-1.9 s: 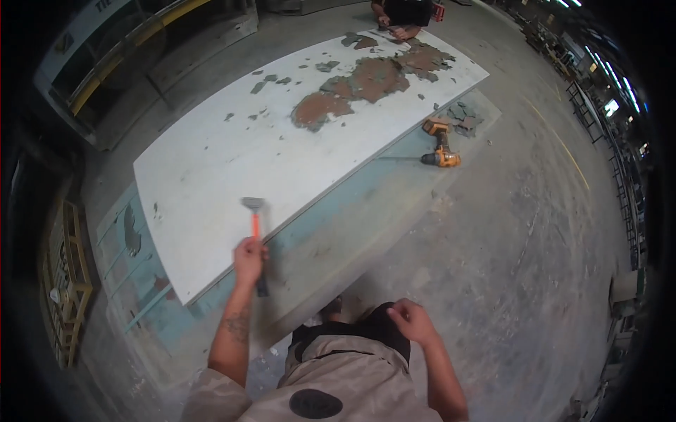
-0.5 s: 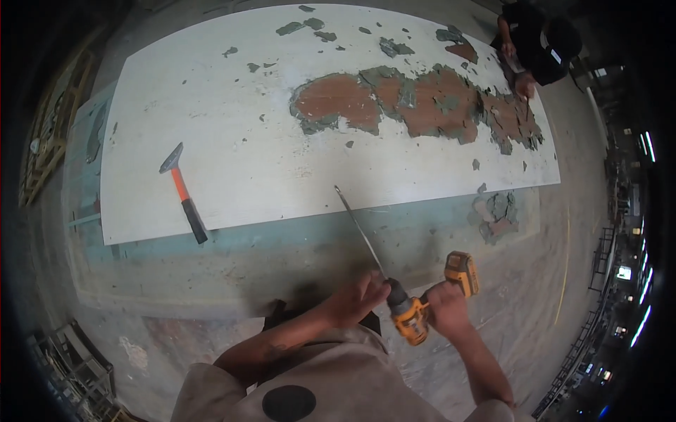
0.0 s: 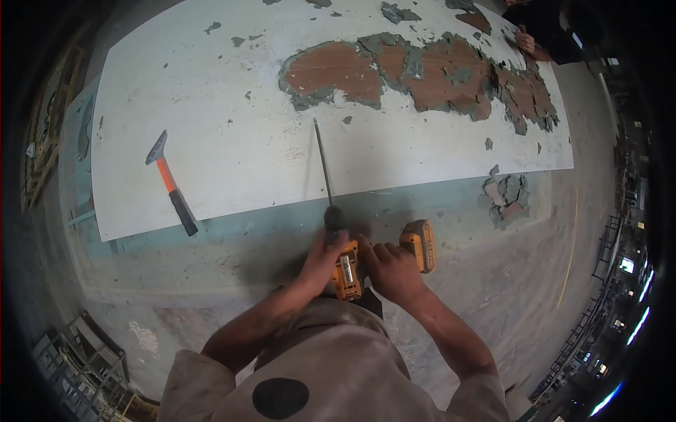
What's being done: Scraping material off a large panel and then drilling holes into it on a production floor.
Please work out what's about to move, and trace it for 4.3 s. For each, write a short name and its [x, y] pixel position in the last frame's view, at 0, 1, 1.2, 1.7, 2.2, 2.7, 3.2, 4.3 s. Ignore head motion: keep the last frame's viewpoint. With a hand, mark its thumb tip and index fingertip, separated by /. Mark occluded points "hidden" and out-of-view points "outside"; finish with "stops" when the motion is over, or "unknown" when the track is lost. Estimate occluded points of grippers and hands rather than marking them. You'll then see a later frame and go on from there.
orange cordless drill with long bit: [352, 269] [322, 284] [325, 281] [312, 280] [312, 268] [312, 248] [306, 256] [331, 271]
left hand: [339, 232]/[342, 235] [326, 291]/[323, 268] [334, 287]/[324, 271] [311, 268]/[311, 263] [309, 250]/[311, 248] [306, 229]/[311, 230] [302, 237]/[306, 239] [321, 246]/[330, 247]
right hand: [372, 264]/[362, 234] [380, 137]/[354, 167] [355, 144]/[341, 173] [379, 263]/[393, 241] [381, 255]/[390, 228] [384, 236]/[392, 212] [382, 246]/[391, 221] [414, 237]/[420, 217]

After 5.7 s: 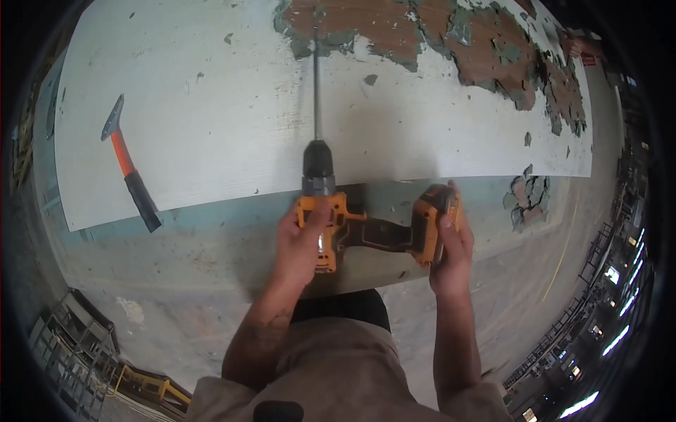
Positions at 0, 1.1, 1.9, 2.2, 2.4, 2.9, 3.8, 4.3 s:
orange cordless drill with long bit: [328, 229] [345, 278] [347, 283] [342, 278] [336, 271] [346, 277] [352, 254] [366, 283]
left hand: [330, 226]/[332, 228] [348, 248]/[349, 248] [351, 261]/[353, 259] [343, 252]/[348, 251] [333, 232]/[338, 234] [338, 248]/[349, 253] [340, 231]/[353, 240] [352, 250]/[365, 255]
right hand: [445, 231]/[441, 204] [374, 262]/[375, 241] [377, 277]/[385, 268] [377, 273]/[380, 263] [368, 255]/[370, 244] [374, 280]/[379, 263] [383, 253]/[387, 238] [396, 272]/[398, 257]

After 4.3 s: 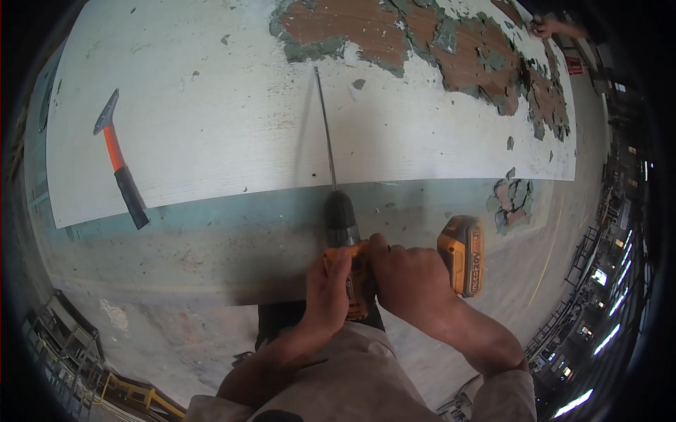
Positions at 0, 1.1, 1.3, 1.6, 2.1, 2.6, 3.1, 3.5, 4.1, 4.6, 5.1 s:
orange cordless drill with long bit: [353, 276] [345, 231] [349, 270] [344, 282] [337, 251] [337, 278] [332, 282] [319, 252] [317, 261] [312, 292] [302, 276]
left hand: [338, 243]/[351, 249] [332, 197]/[350, 205] [335, 239]/[351, 244] [329, 249]/[348, 256] [315, 221]/[341, 223] [316, 236]/[344, 240] [339, 231]/[350, 238] [338, 275]/[341, 256] [296, 223]/[327, 229] [295, 253]/[317, 268] [288, 240]/[307, 251]
right hand: [383, 265]/[384, 250] [380, 227]/[381, 204] [385, 266]/[384, 237] [378, 276]/[379, 255] [376, 251]/[374, 229] [378, 273]/[374, 244] [173, 193]/[171, 180] [156, 207]/[150, 203] [355, 257]/[351, 224] [343, 295]/[350, 269] [332, 283]/[337, 258]

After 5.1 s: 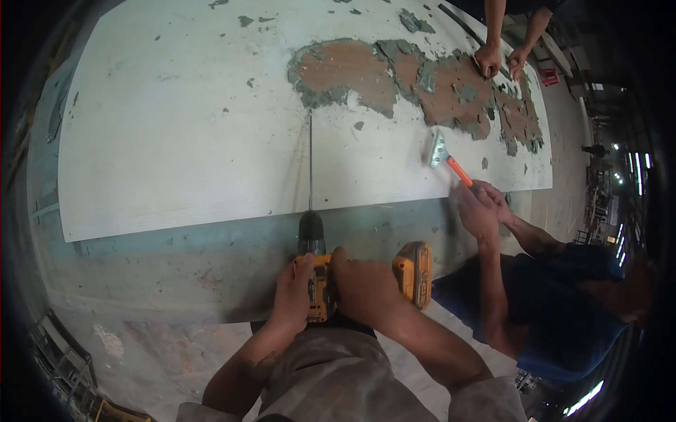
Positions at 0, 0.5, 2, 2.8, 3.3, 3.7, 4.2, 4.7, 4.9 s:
orange cordless drill with long bit: [319, 285] [316, 285] [331, 278] [347, 332] [342, 339] [348, 337] [372, 345] [370, 336] [382, 343]
left hand: [307, 255]/[321, 265] [299, 255]/[315, 265] [311, 246]/[333, 255] [227, 118]/[208, 99] [345, 189]/[346, 161] [240, 183]/[236, 164] [327, 216]/[319, 184] [267, 256]/[265, 236] [266, 175]/[249, 149]
right hand: [344, 289]/[347, 267] [337, 287]/[341, 265] [352, 284]/[354, 260] [357, 338]/[359, 310] [337, 344]/[352, 314] [342, 344]/[350, 311] [358, 353]/[368, 332] [365, 341]/[363, 324] [374, 351]/[376, 323]

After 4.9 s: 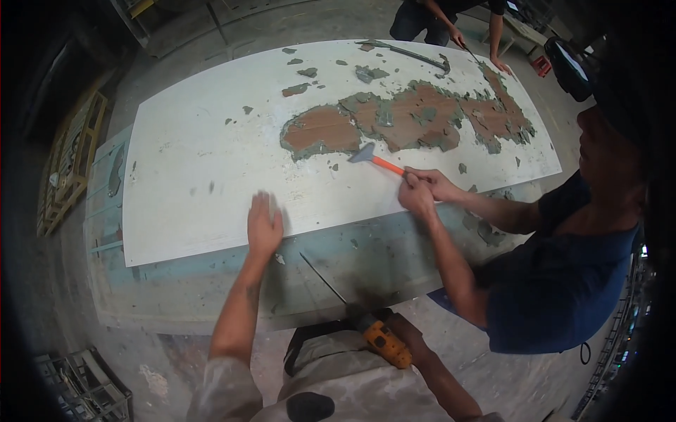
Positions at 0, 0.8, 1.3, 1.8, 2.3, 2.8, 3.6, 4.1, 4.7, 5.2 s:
orange cordless drill with long bit: [388, 342] [378, 334] [352, 323] [357, 327] [367, 334] [364, 336] [320, 319] [314, 307] [309, 296] [310, 297]
left hand: [280, 211]/[268, 196] [284, 286]/[284, 287] [290, 274]/[308, 279] [334, 284]/[331, 286] [343, 296]/[337, 299] [347, 286]/[340, 283] [327, 309]/[321, 298] [320, 299]/[314, 287] [314, 288]/[310, 278] [315, 289]/[311, 278]
right hand: [380, 350]/[380, 324] [378, 346]/[374, 319] [354, 331]/[349, 309] [355, 338]/[351, 311] [369, 343]/[364, 322] [356, 344]/[357, 317] [322, 323]/[331, 303] [328, 320]/[330, 293] [323, 308]/[327, 283] [324, 307]/[327, 283]

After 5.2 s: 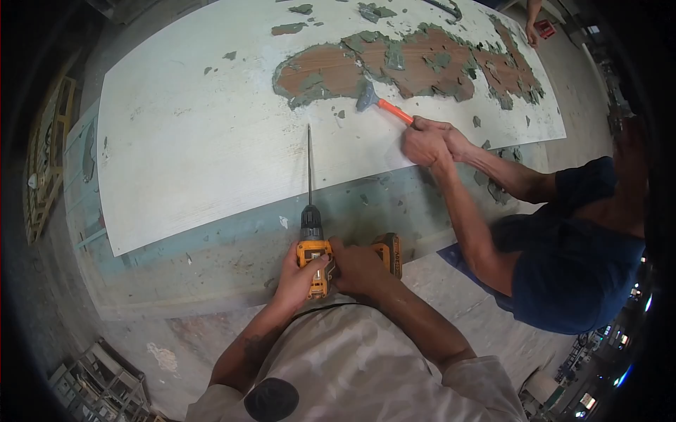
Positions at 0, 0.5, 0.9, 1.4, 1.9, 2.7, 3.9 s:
orange cordless drill with long bit: [318, 266] [318, 259] [324, 259] [326, 243] [321, 241] [326, 225] [314, 259]
left hand: [324, 258]/[318, 244] [325, 251]/[318, 237] [325, 244]/[324, 238] [315, 227]/[328, 223] [310, 224]/[324, 221] [324, 211]/[325, 211] [298, 188]/[312, 195]
right hand: [335, 276]/[336, 248] [334, 271]/[335, 239] [345, 269]/[341, 228] [351, 248]/[350, 220] [346, 241]/[347, 227] [341, 226]/[344, 213] [346, 255]/[331, 222]

